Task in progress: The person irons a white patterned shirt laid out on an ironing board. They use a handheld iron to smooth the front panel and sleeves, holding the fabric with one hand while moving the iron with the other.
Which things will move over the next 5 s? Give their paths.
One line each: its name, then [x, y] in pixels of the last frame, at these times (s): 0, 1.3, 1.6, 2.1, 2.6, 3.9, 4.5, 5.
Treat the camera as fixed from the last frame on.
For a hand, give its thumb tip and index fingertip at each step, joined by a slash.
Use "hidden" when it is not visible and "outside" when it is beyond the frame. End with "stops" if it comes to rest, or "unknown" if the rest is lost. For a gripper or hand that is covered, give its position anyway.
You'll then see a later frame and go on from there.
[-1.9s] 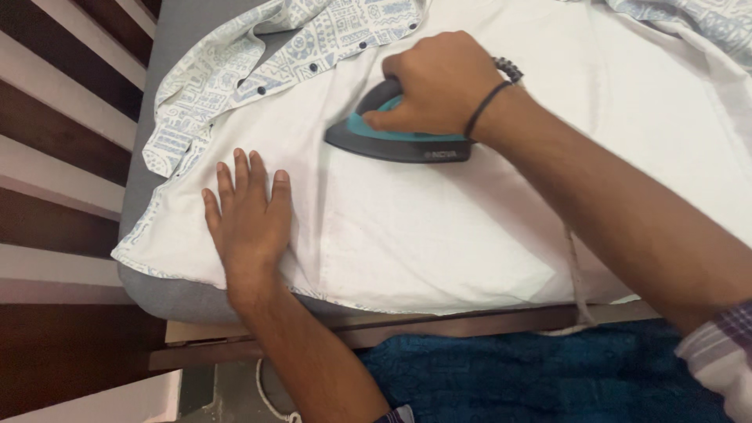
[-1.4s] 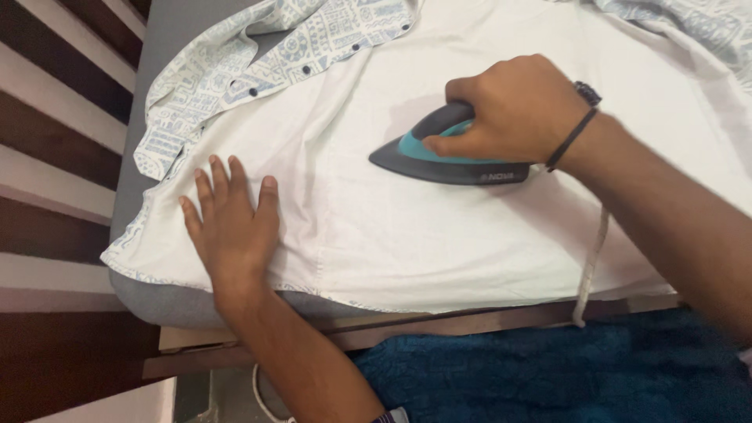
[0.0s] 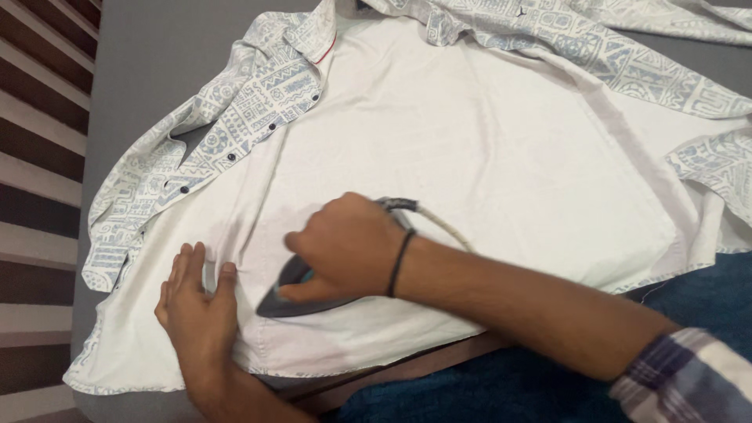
teal and black clothes iron: [323, 282] [359, 295] [339, 307] [435, 230] [394, 244] [513, 254] [442, 291] [474, 280]
right hand: [285, 297]/[323, 256] [323, 316]/[365, 270] [311, 327]/[353, 281] [399, 231]/[441, 203] [363, 246]/[405, 217] [483, 261]/[522, 226] [418, 307]/[439, 263] [447, 295]/[473, 251]

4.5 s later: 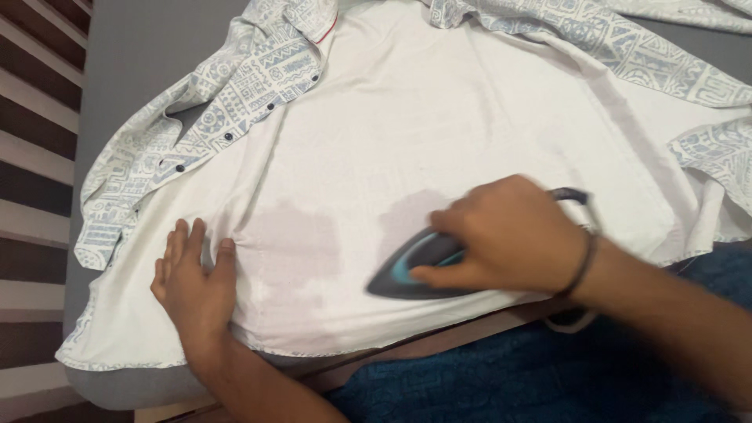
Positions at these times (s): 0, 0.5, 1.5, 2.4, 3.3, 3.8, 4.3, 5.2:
teal and black clothes iron: [444, 262] [476, 251] [589, 223] [326, 243] [305, 220] [357, 200] [336, 177] [359, 131]
right hand: [421, 276]/[441, 235] [449, 265]/[474, 224] [585, 242]/[602, 199] [296, 252]/[336, 214] [272, 225]/[315, 189] [323, 201]/[369, 170] [297, 174]/[341, 144] [321, 119]/[362, 97]

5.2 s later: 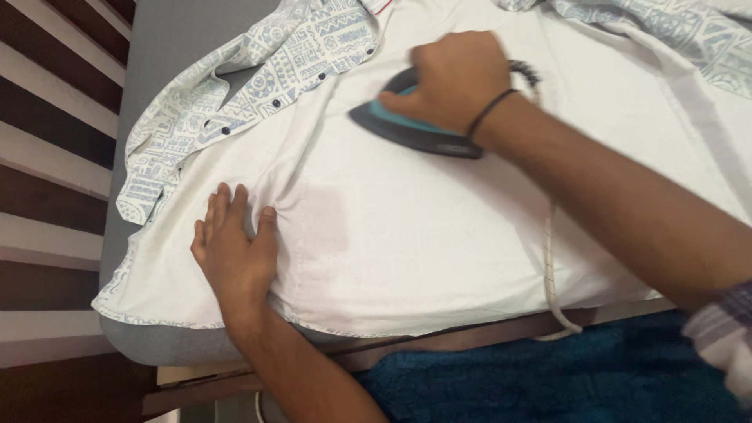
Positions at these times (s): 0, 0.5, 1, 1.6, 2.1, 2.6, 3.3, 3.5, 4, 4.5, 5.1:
teal and black clothes iron: [421, 118] [431, 98] [509, 112] [610, 131] [522, 85] [579, 108] [477, 149] [473, 160] [616, 190] [484, 241] [561, 219]
right hand: [384, 101]/[427, 82] [399, 78]/[445, 55] unknown

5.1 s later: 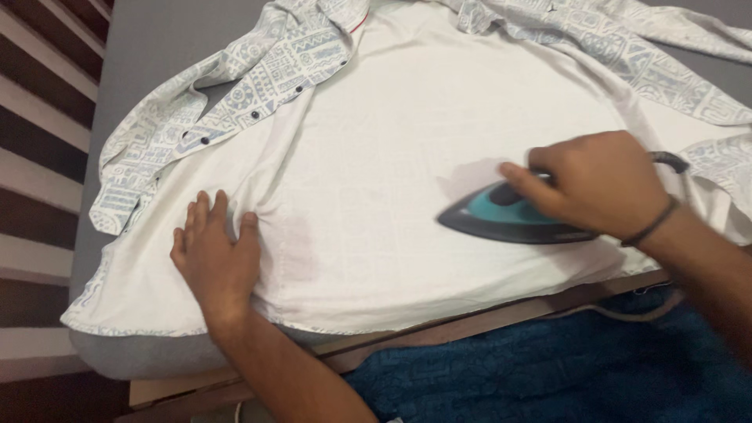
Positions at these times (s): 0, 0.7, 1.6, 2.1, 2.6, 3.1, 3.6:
teal and black clothes iron: [521, 210] [566, 196] [565, 163] [527, 124] [562, 152] [544, 121] [566, 145]
right hand: [504, 177]/[530, 186] [546, 166]/[582, 169] [545, 132]/[596, 137] [503, 100]/[558, 86] [540, 130]/[596, 119] [521, 88]/[574, 80] [553, 115]/[598, 104]

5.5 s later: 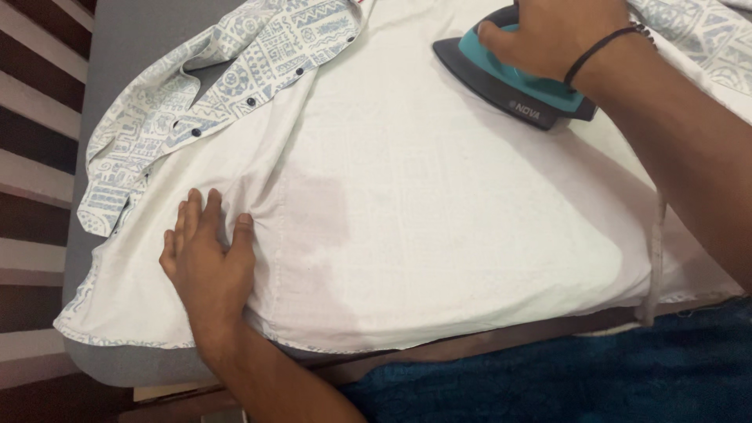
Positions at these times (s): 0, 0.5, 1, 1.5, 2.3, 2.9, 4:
teal and black clothes iron: [511, 74] [489, 58] [467, 43] [493, 162] [438, 125] [426, 76] [416, 261]

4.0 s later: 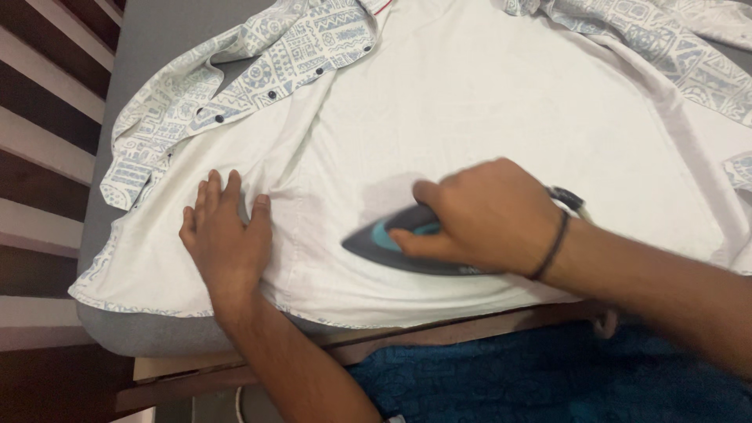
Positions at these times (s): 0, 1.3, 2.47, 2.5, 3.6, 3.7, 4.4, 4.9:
teal and black clothes iron: [423, 243] [494, 225] [536, 186] [540, 190] [502, 104] [509, 128] [459, 143] [418, 75]
right hand: [397, 241]/[436, 214] [468, 219]/[502, 188] [517, 177]/[556, 150] [522, 182]/[562, 154] [477, 82]/[522, 65] [484, 110]/[529, 96] [430, 127]/[473, 109] [383, 47]/[416, 39]

